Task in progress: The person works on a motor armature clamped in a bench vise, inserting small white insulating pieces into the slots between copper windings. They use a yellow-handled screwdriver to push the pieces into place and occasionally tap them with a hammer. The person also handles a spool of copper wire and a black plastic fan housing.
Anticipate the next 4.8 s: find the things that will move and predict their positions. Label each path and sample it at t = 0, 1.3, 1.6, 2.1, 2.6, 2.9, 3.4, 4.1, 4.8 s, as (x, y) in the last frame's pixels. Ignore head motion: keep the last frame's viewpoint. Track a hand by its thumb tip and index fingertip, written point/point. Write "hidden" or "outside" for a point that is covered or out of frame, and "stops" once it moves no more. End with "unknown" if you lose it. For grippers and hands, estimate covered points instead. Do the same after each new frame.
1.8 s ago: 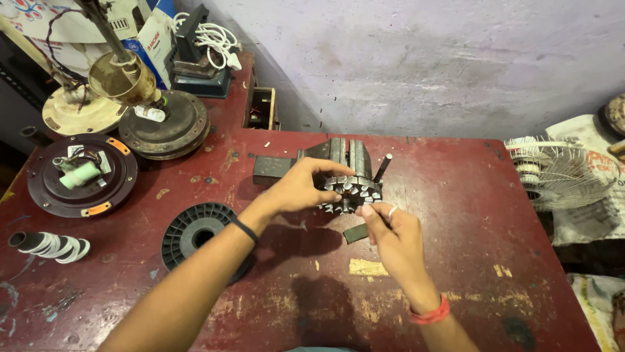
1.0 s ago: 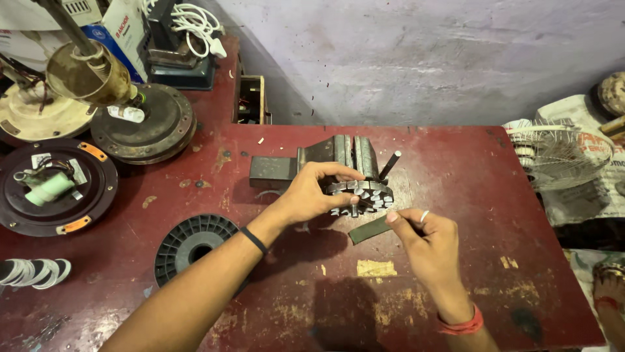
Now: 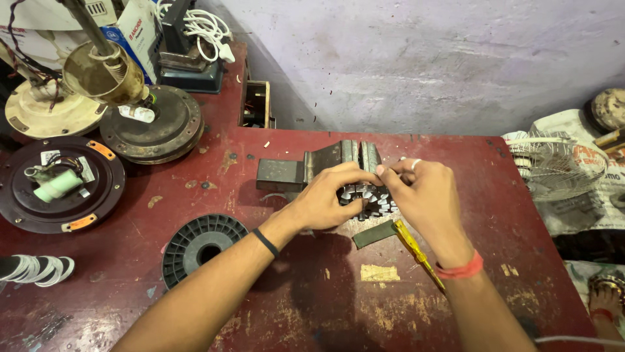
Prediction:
left hand: (364, 203)/(378, 183) (337, 193)/(362, 177) (338, 196)/(362, 181) (338, 195)/(361, 180) (357, 203)/(363, 185) (364, 207)/(364, 187) (367, 207)/(366, 188) (353, 202)/(364, 188) (367, 206)/(364, 189)
right hand: (383, 169)/(387, 175) (358, 203)/(360, 203) (360, 205)/(360, 209) (359, 199)/(360, 208) (361, 216)/(359, 221) (363, 224)/(362, 231) (356, 261)/(357, 272) (358, 225)/(364, 218) (383, 231)/(381, 232)

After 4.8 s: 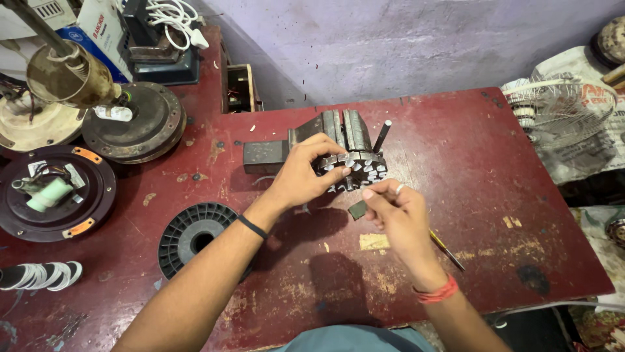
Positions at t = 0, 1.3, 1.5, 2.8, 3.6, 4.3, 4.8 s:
yellow-handled screwdriver: (437, 242) (437, 242) (437, 242) (437, 242) (437, 242) (437, 242) (420, 218)
left hand: (348, 171)/(343, 155) (342, 170)/(359, 152) (344, 171)/(359, 147) (321, 167)/(339, 148) (346, 171)/(342, 152) (348, 171)/(342, 154) (347, 170)/(350, 136)
right hand: (368, 194)/(366, 195) (366, 134)/(365, 135) (369, 142)/(370, 143) (341, 168)/(344, 167) (350, 196)/(349, 195) (336, 280)/(341, 272) (429, 240)/(431, 230)

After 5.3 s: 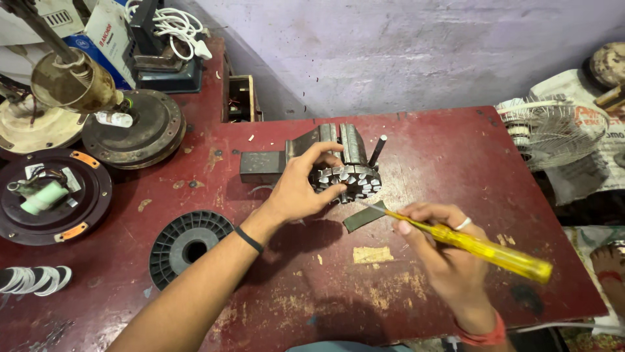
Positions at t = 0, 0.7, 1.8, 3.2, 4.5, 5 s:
yellow-handled screwdriver: (464, 242) (399, 178) (410, 253) (433, 228) (421, 282) (421, 282)
left hand: (344, 189)/(341, 151) (341, 185)/(337, 149) (344, 183)/(341, 152) (326, 206)/(322, 202) (393, 293)/(399, 285) (339, 183)/(336, 199)
right hand: (408, 229)/(415, 220) (364, 184)/(362, 169) (378, 223)/(381, 218) (412, 233)/(416, 229) (353, 196)/(352, 189) (358, 188)/(359, 179)

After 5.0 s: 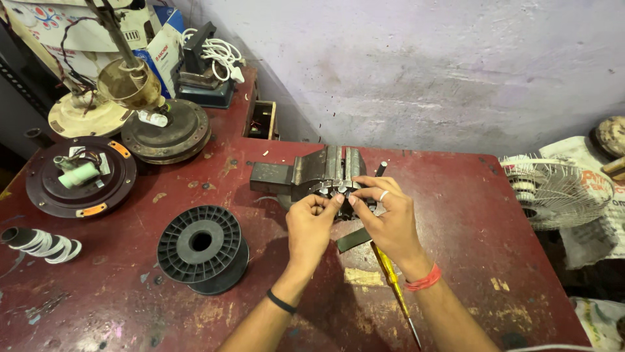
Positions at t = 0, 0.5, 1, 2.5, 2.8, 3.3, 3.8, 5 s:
left hand: (338, 196)/(333, 211) (339, 194)/(332, 209) (338, 195)/(331, 210) (328, 257)/(340, 248) (329, 265)/(343, 266) (329, 279)/(343, 279) (350, 304)/(365, 299) (340, 194)/(318, 199)
right hand: (353, 200)/(355, 193) (356, 176)/(354, 173) (351, 168)/(348, 163) (339, 181)/(338, 167) (339, 180)/(337, 169) (344, 206)/(351, 172) (341, 211)/(343, 195) (360, 179)/(360, 174)

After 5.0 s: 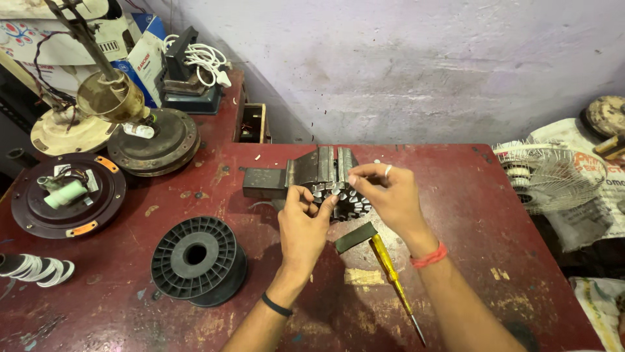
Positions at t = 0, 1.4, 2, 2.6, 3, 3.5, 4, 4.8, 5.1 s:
left hand: (333, 197)/(311, 204) (328, 256)/(342, 246) (314, 275)/(328, 264) (337, 310)/(352, 293) (337, 311)/(350, 297) (353, 315)/(355, 296) (326, 202)/(314, 183) (331, 198)/(319, 181) (331, 200)/(319, 183)
right hand: (353, 181)/(352, 175) (335, 182)/(333, 171) (348, 178)/(342, 169) (337, 206)/(342, 177) (340, 206)/(353, 177) (332, 216)/(334, 201) (341, 207)/(341, 199) (347, 184)/(345, 180) (343, 178)/(339, 176)

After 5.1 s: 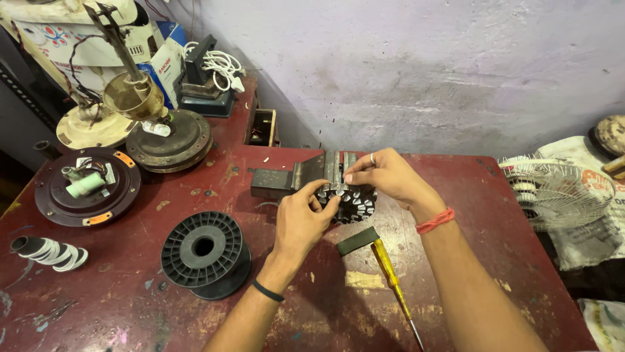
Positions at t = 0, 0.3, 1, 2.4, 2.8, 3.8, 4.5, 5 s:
black spool of copper wire: (206, 253) (206, 253) (206, 253) (206, 253) (205, 252) (159, 247) (185, 242) (185, 242)
left hand: (337, 200)/(327, 184) (335, 206)/(325, 181) (324, 235)/(333, 223) (296, 302)/(306, 278) (212, 286)/(207, 227) (190, 247)/(142, 219) (265, 222)/(254, 214) (347, 228)/(355, 233)
right hand: (349, 180)/(346, 178) (348, 180)/(342, 176) (345, 183)/(334, 179) (321, 277)/(315, 270) (305, 303)/(311, 295) (327, 322)/(329, 323) (336, 336)/(327, 334) (337, 340)/(328, 343)

